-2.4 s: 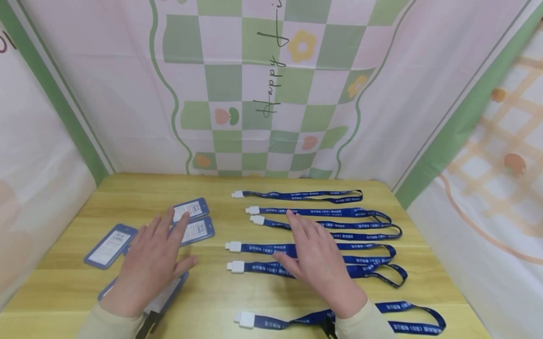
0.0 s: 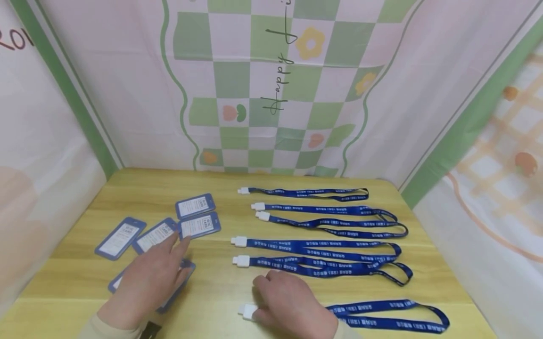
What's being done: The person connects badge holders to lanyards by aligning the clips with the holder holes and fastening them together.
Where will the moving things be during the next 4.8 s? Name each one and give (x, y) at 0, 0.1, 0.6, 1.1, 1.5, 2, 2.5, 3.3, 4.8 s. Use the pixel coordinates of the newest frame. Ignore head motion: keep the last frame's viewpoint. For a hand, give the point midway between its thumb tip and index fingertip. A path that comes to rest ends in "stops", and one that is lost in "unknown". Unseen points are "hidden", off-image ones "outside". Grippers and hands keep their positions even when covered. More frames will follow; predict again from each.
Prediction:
left hand: (203, 254) (203, 254) (201, 258) (195, 264) (191, 271) (188, 277) (188, 278) (190, 277) (197, 280)

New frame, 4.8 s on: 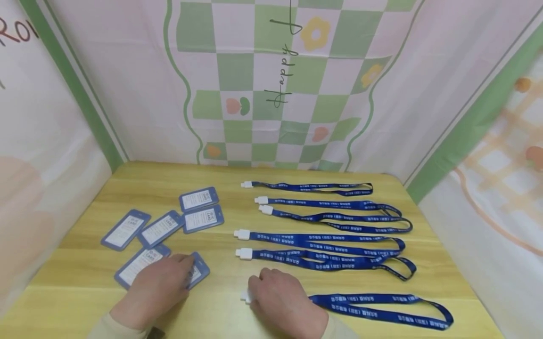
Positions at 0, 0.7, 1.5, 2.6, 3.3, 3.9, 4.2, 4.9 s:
blue badge holder: (186, 277) (189, 279) (193, 281) (196, 282) (201, 284) (207, 286) (210, 288) (215, 290)
left hand: (201, 272) (206, 275) (210, 278) (211, 278) (219, 283) (225, 285) (230, 284) (233, 286)

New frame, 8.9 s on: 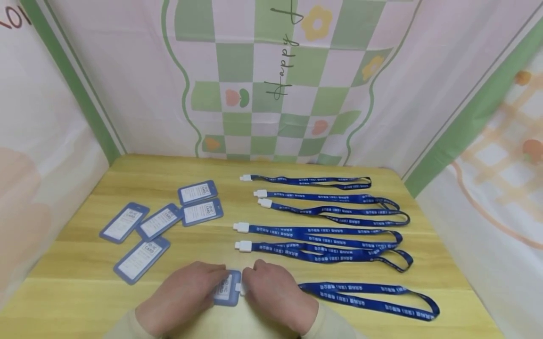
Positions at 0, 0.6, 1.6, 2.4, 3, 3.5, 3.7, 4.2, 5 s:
blue badge holder: (216, 286) (216, 291) (216, 297) stops
left hand: (237, 283) (237, 289) (238, 299) (238, 303) stops
right hand: (259, 285) (259, 290) (259, 296) (259, 299) (259, 296) (261, 274) (264, 264) (262, 250) (256, 246)

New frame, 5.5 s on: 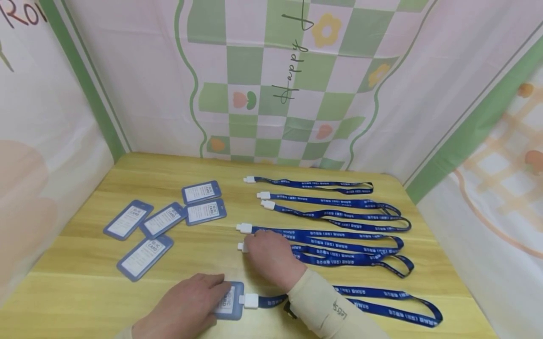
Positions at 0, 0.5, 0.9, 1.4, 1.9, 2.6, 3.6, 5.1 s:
left hand: (238, 303) (237, 302) (238, 302) (238, 301) (237, 301) (228, 283) (184, 254) (181, 262)
right hand: (260, 249) (261, 251) (263, 253) (265, 256) stops

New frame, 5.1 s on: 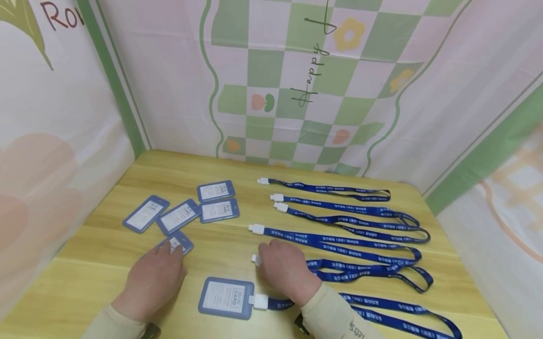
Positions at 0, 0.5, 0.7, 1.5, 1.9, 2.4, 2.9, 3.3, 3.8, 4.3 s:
blue badge holder: (167, 253) (174, 254) (176, 253) (188, 251) (193, 251) (197, 251) (200, 251) (203, 251) (206, 251) (209, 251)
left hand: (194, 259) (199, 261) (201, 260) (210, 256) (213, 256) (217, 255) (220, 254) (222, 255) (225, 255) (229, 256)

